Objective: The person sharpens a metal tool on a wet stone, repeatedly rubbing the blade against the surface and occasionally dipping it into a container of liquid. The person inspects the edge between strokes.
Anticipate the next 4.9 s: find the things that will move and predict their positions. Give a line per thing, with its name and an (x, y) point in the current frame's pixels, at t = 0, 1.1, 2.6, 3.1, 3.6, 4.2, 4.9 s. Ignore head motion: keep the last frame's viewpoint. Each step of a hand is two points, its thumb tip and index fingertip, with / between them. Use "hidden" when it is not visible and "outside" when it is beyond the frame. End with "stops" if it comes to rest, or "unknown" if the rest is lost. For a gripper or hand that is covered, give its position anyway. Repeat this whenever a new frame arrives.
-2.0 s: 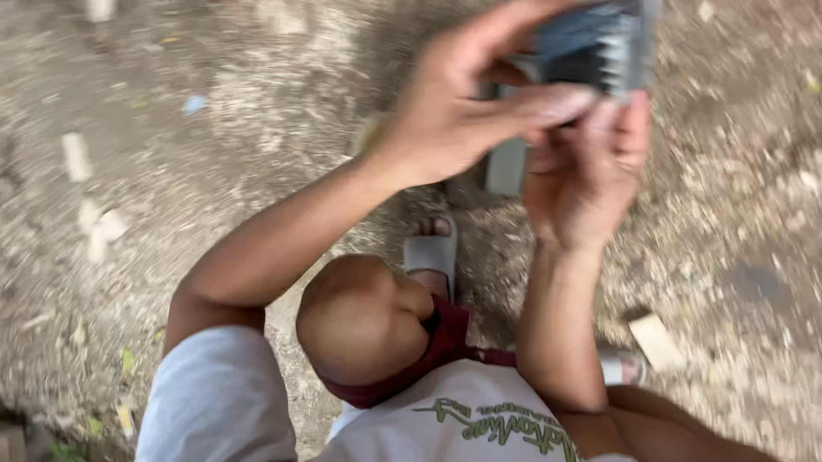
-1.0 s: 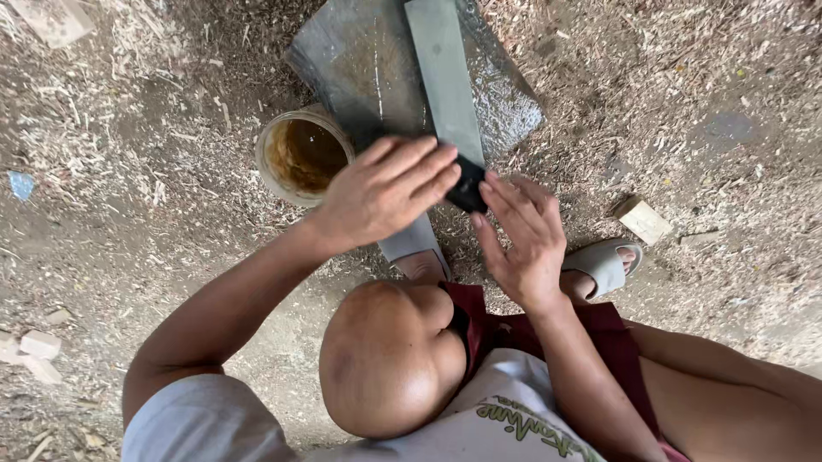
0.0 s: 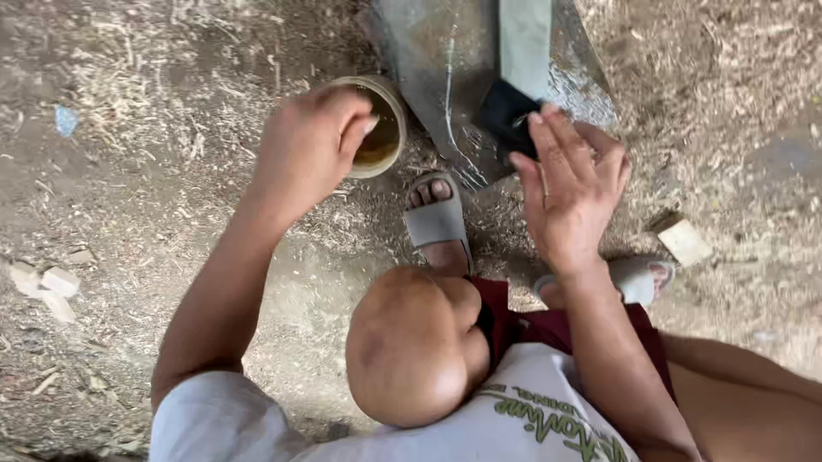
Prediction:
flat dark metal plane blade: (516, 121) (503, 201) (497, 120) (505, 56) (525, 38) (530, 167) (489, 174)
left hand: (379, 111)/(366, 107) (476, 199)/(498, 168) (481, 145)/(495, 100) (474, 102)/(487, 60) (492, 103)/(500, 57) (516, 181)/(528, 138) (446, 164)/(479, 130)
right hand: (514, 125)/(532, 86) (506, 221)/(520, 185) (507, 156)/(523, 121) (514, 119)/(533, 75) (528, 110)/(553, 69) (519, 175)/(543, 129) (481, 193)/(530, 143)

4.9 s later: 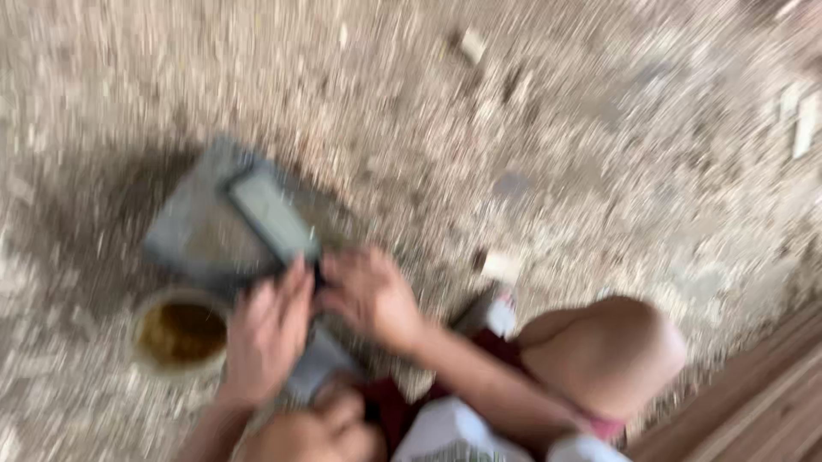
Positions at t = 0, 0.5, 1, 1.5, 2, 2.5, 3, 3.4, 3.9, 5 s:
flat dark metal plane blade: (316, 278) (332, 293) (350, 291) (325, 262) (301, 221) (280, 202) (296, 207) (284, 199) (284, 216) (344, 289)
left hand: (295, 288)/(299, 257) (330, 294)/(320, 266) (331, 293)/(329, 274) (321, 272)/(317, 249) (298, 238)/(289, 225) (285, 235)/(272, 219) (301, 236)/(293, 215) (296, 241)/(288, 226) (284, 240)/(273, 228) (341, 292)/(326, 275)
right hand: (309, 292)/(314, 248) (331, 289)/(323, 258) (344, 291)/(335, 263) (331, 275)/(322, 244) (316, 241)/(309, 215) (300, 231)/(293, 206) (304, 232)/(298, 204) (294, 224)/(292, 197) (289, 238)/(285, 210) (333, 288)/(326, 261)

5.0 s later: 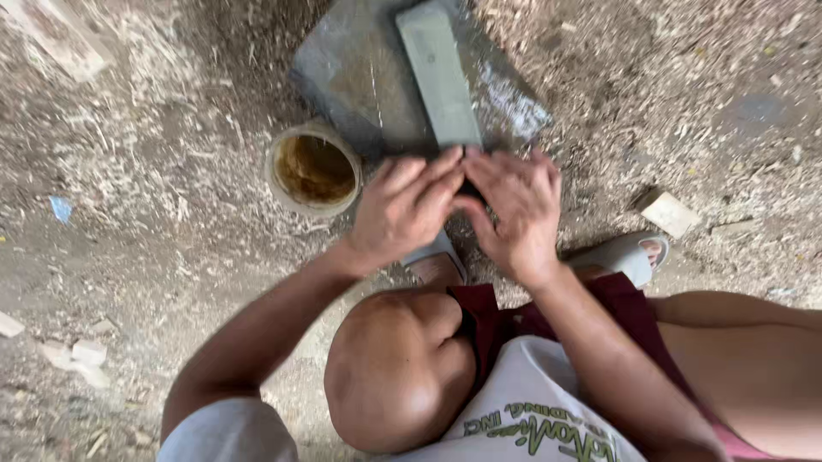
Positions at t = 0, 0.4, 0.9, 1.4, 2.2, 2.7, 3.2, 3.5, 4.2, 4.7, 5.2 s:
flat dark metal plane blade: (465, 185) (452, 141) (470, 162) (467, 122) (479, 198) (479, 161) (459, 92) (481, 191) outside outside (453, 72)
left hand: (456, 184)/(452, 158) (457, 179)/(432, 132) (446, 179)/(446, 139) (447, 148)/(452, 110) (460, 192)/(462, 159) (454, 175)/(458, 145) (440, 127)/(431, 107) (473, 202)/(466, 152) (446, 63)/(441, 6) (441, 41)/outside (437, 102)/(429, 43)
right hand: (451, 177)/(459, 140) (544, 130)/(540, 91) (488, 197)/(499, 161) (485, 150)/(488, 110) (483, 197)/(490, 157) (484, 180)/(495, 136) (476, 128)/(483, 87) (476, 198)/(495, 156) (470, 63)/(492, 5) (474, 39)/outside (462, 90)/(470, 35)

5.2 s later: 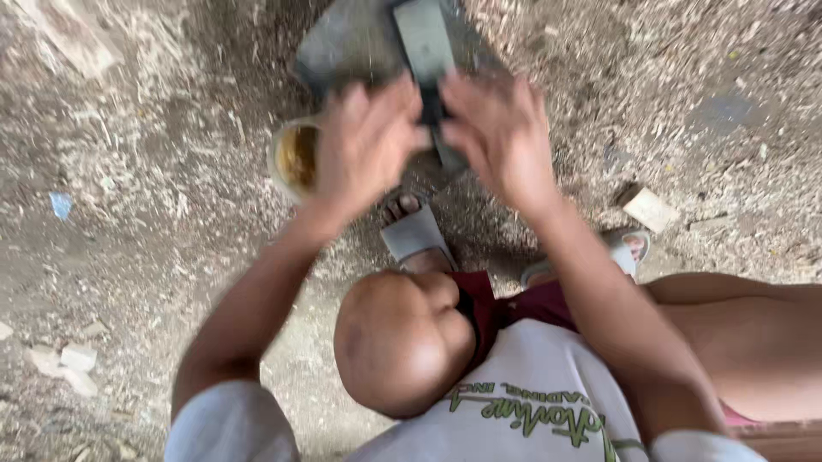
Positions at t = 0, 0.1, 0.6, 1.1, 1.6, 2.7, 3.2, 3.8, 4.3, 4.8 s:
flat dark metal plane blade: (432, 107) (447, 172) (408, 77) (396, 105) (411, 146) (423, 150) (396, 93) (401, 136) (422, 178) (436, 201)
left hand: (423, 132)/(411, 85) (437, 174)/(427, 128) (417, 122)/(394, 66) (414, 140)/(383, 86) (425, 167)/(397, 122) (434, 175)/(406, 128) (414, 132)/(392, 97) (412, 159)/(387, 110) (433, 193)/(404, 142) (444, 208)/(420, 156)
right hand: (439, 120)/(439, 76) (440, 166)/(442, 121) (450, 135)/(450, 99) (435, 146)/(433, 109) (438, 175)/(437, 139) (446, 171)/(440, 139) (443, 141)/(437, 108) (430, 164)/(427, 128) (438, 192)/(438, 154) (447, 205)/(445, 166)

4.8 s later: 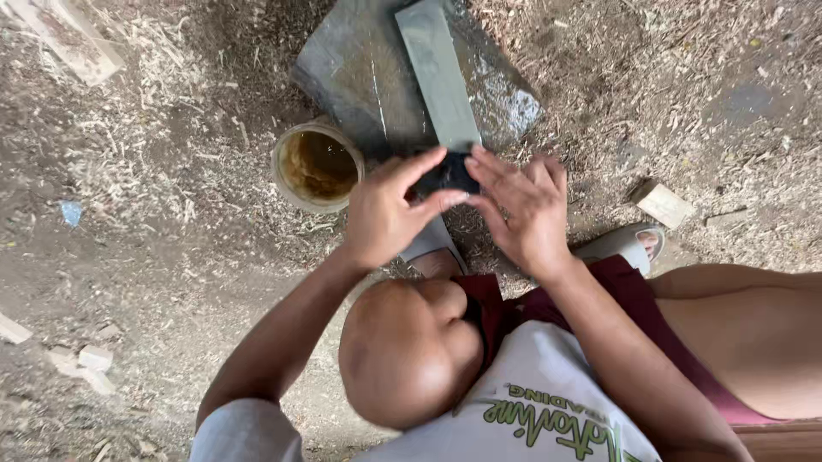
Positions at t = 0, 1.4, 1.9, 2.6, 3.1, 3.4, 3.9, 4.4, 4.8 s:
flat dark metal plane blade: (450, 173) (443, 141) (429, 79) (411, 42) (457, 109) (474, 62) (476, 91) (466, 93) (462, 55)
left hand: (460, 179)/(436, 124) (438, 139)/(412, 84) (445, 110)/(418, 62) (441, 78)/(387, 33) (465, 123)/(440, 93) (472, 102)/(450, 65) (490, 113)/(458, 75) (478, 101)/(447, 60) (476, 82)/(444, 45)
right hand: (459, 179)/(461, 137) (473, 138)/(459, 108) (457, 97)/(438, 67) (446, 49)/(419, 22) (458, 118)/(436, 95) (465, 89)/(453, 62) (469, 99)/(448, 73) (457, 92)/(439, 48) (480, 65)/(458, 39)

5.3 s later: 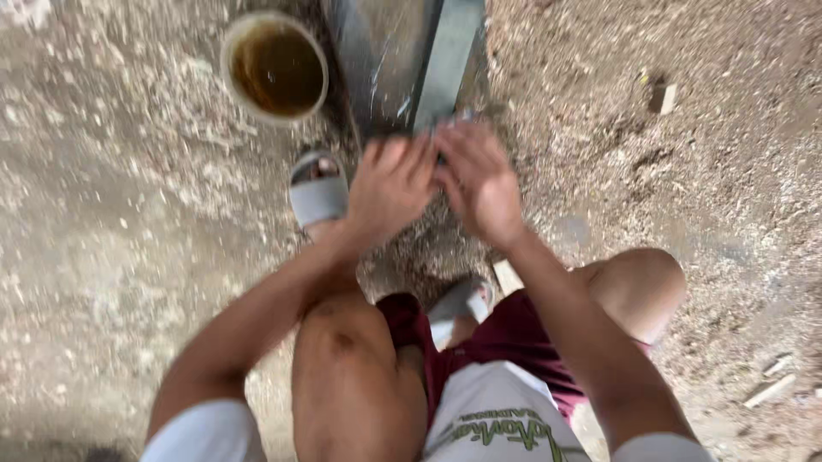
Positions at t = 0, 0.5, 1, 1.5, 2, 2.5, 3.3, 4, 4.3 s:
flat dark metal plane blade: (439, 157) (438, 144) (450, 82) (460, 64) (471, 46) (441, 77) (429, 68) (416, 58) (421, 123)
left hand: (447, 149)/(436, 113) (451, 147)/(439, 104) (441, 111)/(433, 81) unknown
right hand: (441, 152)/(444, 117) (446, 142)/(445, 111) (448, 100)/(451, 93) (449, 63)/(454, 59) (456, 88)/(451, 59) (437, 93)/(439, 72) (459, 52)/(462, 32) (478, 103)/(512, 43) (410, 141)/(424, 111)

